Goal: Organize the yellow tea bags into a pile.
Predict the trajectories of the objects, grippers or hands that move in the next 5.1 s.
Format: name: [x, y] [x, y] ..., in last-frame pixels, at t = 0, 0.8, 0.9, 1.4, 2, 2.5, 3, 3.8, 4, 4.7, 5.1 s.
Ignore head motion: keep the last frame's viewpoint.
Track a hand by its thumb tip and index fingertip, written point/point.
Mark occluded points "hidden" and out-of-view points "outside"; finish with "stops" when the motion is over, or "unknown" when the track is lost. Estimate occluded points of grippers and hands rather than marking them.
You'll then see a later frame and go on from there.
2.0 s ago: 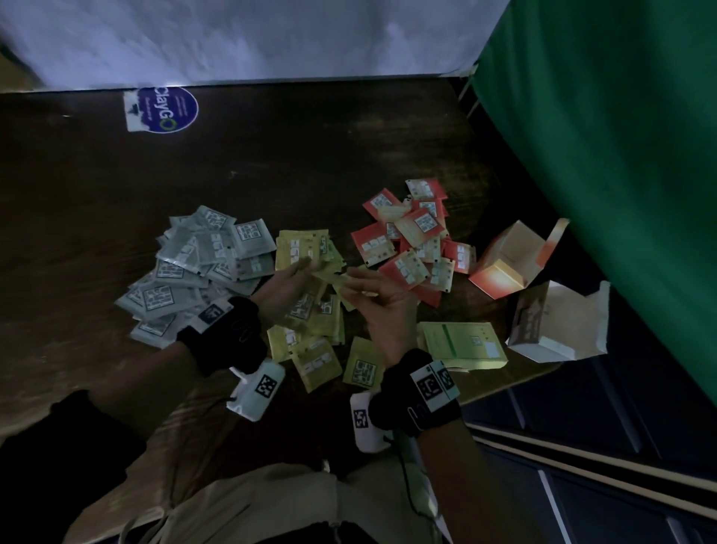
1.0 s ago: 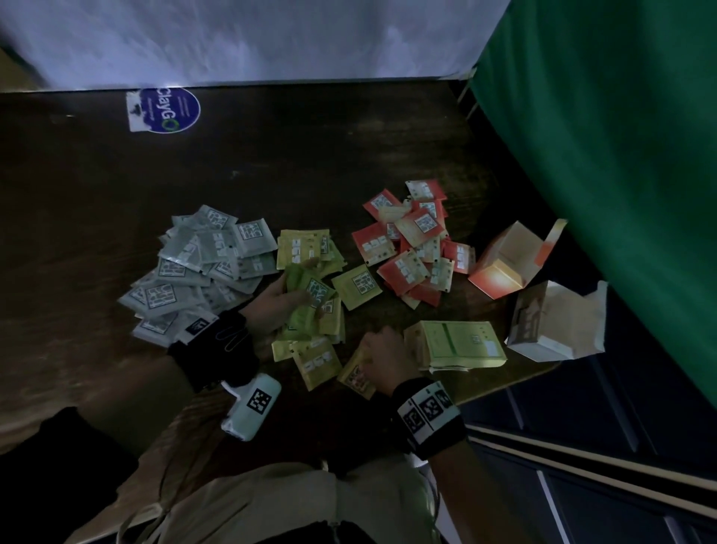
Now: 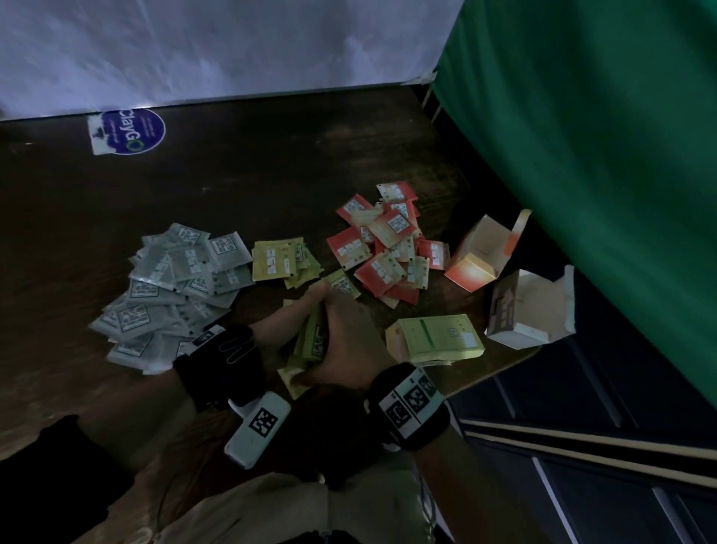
yellow tea box: [436, 340] [436, 340] [436, 340] [432, 335] [425, 328] [423, 334] [439, 345] stops
bunch of yellow tea bags: [313, 333] [402, 278] [441, 281] [517, 326] hidden hidden hidden hidden hidden hidden hidden
bunch of yellow tea bags: [283, 260] [283, 260] [283, 260] [283, 260] [283, 260] [283, 260] [297, 261] [310, 244] [340, 226] [410, 252] [457, 250]
left hand: [327, 279]/[345, 303] [387, 267]/[400, 277] [417, 285]/[418, 277] [432, 318]/[425, 305] [427, 297]/[419, 300] [416, 312]/[412, 315] [307, 287]/[299, 225] [328, 258]/[301, 220] [361, 225]/[329, 220] [427, 240]/[400, 242] [452, 196]/[456, 180]
right hand: [293, 371]/[310, 297] [397, 288]/[411, 260] [446, 282]/[463, 266] [525, 332]/[551, 322] [430, 339]/[444, 316] [425, 328]/[432, 334] [320, 349]/[334, 324] [333, 322]/[340, 303] [337, 283]/[367, 244] [405, 276]/[418, 230] [462, 257]/[464, 233]

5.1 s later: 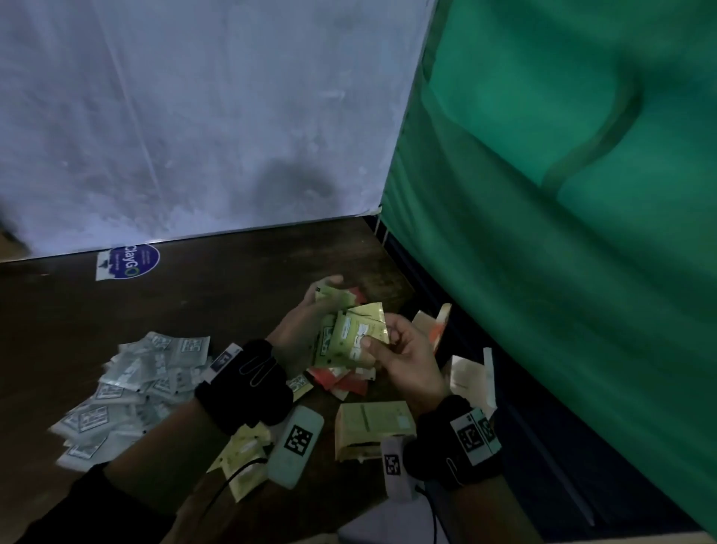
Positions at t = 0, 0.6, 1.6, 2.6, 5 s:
bunch of yellow tea bags: [350, 331] [362, 307] [356, 304] [332, 326] [439, 409]
left hand: [344, 293]/[350, 283] [370, 298]/[362, 256] [332, 273]/[346, 287] [334, 303]/[343, 302] [365, 406]/[369, 398]
right hand: [364, 339]/[366, 320] [382, 312]/[372, 311] [378, 303]/[396, 319] [353, 322]/[361, 324] [417, 407]/[432, 390]

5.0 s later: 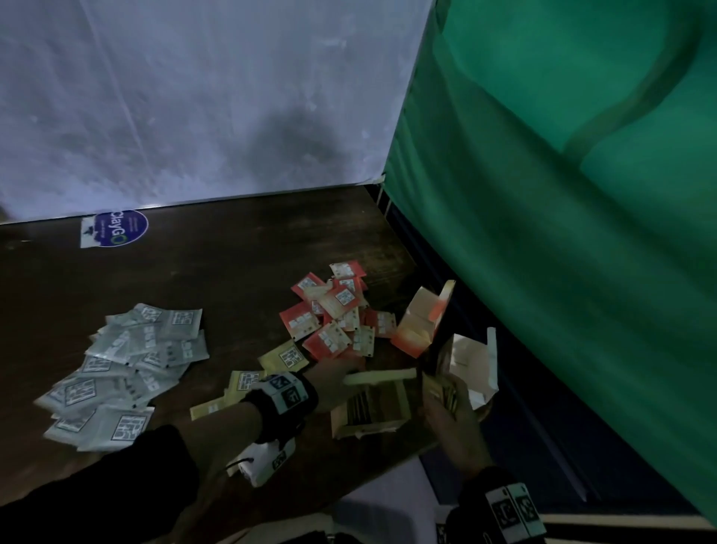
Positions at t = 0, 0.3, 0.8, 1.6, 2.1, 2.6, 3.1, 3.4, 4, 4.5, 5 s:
bunch of yellow tea bags: [439, 393] [386, 389] hidden hidden hidden hidden hidden hidden hidden hidden hidden
bunch of yellow tea bags: [230, 395] [230, 395] [230, 395] [237, 415] [228, 410] [230, 413] [241, 401] [268, 379] [220, 377] [199, 393] [234, 399]
yellow tea bag: [247, 385] [247, 385] [247, 385] [247, 385] [248, 382] [269, 386] [301, 384] [298, 388] [245, 396] hidden hidden
left hand: [361, 386]/[366, 377] [348, 368]/[359, 360] [350, 367]/[362, 357] [247, 408]/[212, 384] [243, 433]/[212, 395] [229, 427]/[227, 403] [251, 385]/[257, 365] [267, 403]/[267, 381] [242, 368]/[237, 369] [199, 378]/[210, 373] [242, 425]/[235, 384]
right hand: [416, 389]/[431, 370] [374, 400]/[385, 377] [377, 391]/[378, 388] [310, 405]/[315, 398] [247, 387]/[277, 373] [271, 384]/[275, 385] [294, 378]/[298, 384] [292, 381]/[299, 377] [260, 377]/[255, 387] [283, 367]/[283, 351] [279, 362]/[277, 351]

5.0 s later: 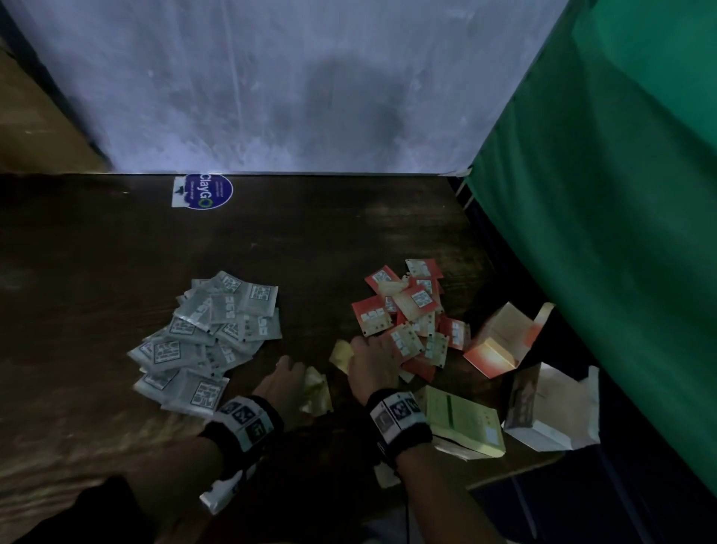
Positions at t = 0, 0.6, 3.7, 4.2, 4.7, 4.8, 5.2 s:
yellow tea box: [460, 422] [460, 422] hidden [452, 404] [457, 406] [462, 412] [470, 428]
bunch of yellow tea bags: [314, 393] [315, 368] [489, 416] [475, 418] hidden hidden hidden
yellow tea bag: [343, 356] [354, 389] hidden hidden hidden hidden hidden
left hand: [311, 415]/[305, 371] [329, 376]/[311, 362] unknown
right hand: [354, 358]/[351, 346] [362, 380]/[353, 369] [492, 424]/[495, 415] [467, 424]/[493, 405] [492, 437]/[488, 459] [502, 426]/[489, 426] [518, 384]/[510, 364]

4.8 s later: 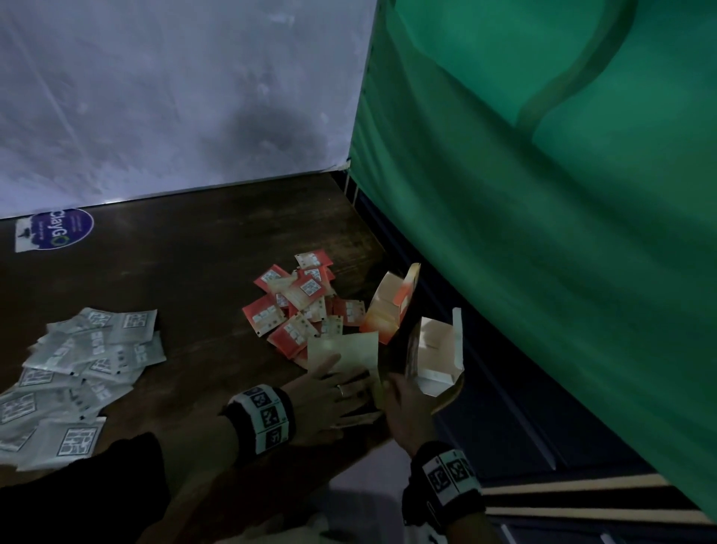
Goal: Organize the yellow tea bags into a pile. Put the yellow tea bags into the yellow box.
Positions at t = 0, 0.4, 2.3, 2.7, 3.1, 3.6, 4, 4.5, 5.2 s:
yellow tea box: [346, 379] [347, 390] [280, 298] [205, 260] stops
red-orange tea box: [390, 305] [390, 305] [390, 305] [390, 305] [386, 296] [375, 290] [375, 295] [356, 257] [336, 237]
pile of red tea bags: [301, 304] [301, 304] [301, 304] [301, 304] [301, 304] [296, 296] [305, 304] [280, 355] [270, 369]
left hand: [342, 427]/[370, 390] [338, 401]/[319, 313] [277, 341]/[289, 290] [204, 287]/[214, 247] [266, 374]/[273, 349] [294, 293]/[294, 273] [333, 292]/[339, 261] [314, 353]/[321, 321] [307, 348]/[318, 307]
right hand: [386, 382]/[377, 385] [382, 338]/[379, 324] [354, 424]/[356, 396] [348, 414]/[355, 384] [362, 322]/[374, 296] [363, 321]/[364, 324] [372, 340]/[373, 336] [371, 308]/[367, 300] [311, 393]/[329, 364]

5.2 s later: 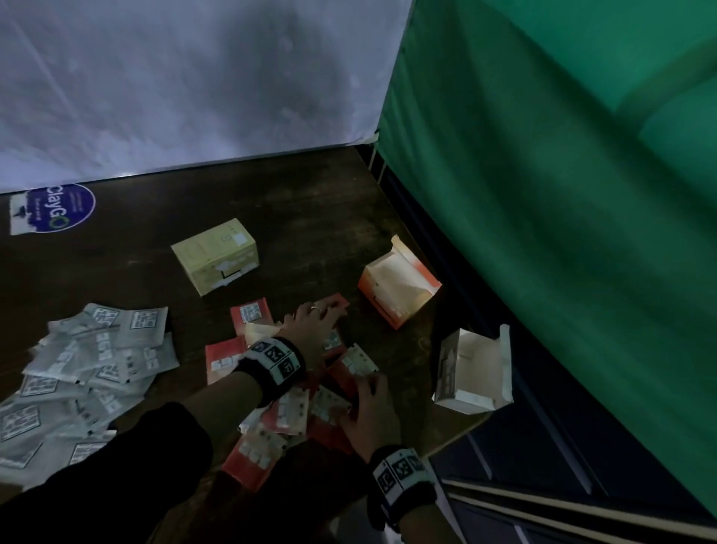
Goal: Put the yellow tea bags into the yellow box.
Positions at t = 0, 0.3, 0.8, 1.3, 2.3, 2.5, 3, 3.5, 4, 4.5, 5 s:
bunch of red tea bags: [332, 308] [301, 330] [306, 301] [341, 297] [335, 291] [320, 294] [320, 297] [321, 310] [313, 300] [322, 298] [331, 296]
red tea bag: hidden hidden hidden hidden hidden hidden hidden [369, 300] [355, 309] [330, 291] [370, 294]
left hand: [333, 360]/[344, 311] [305, 327]/[323, 273] [293, 309]/[297, 254] [325, 321]/[315, 275] [294, 280]/[311, 278] [298, 269]/[313, 273] [328, 290]/[335, 301] [334, 303]/[347, 313] [329, 303]/[336, 285] [313, 274]/[318, 266] [317, 285]/[321, 267]
right hand: [336, 408]/[355, 374] [336, 404]/[353, 373] [309, 306]/[326, 295] [333, 302]/[341, 288] [363, 288]/[363, 279] [340, 307]/[335, 305] [336, 309]/[345, 301] [366, 263]/[373, 274] [355, 289]/[361, 286] [327, 290]/[348, 292] [360, 287]/[361, 282]

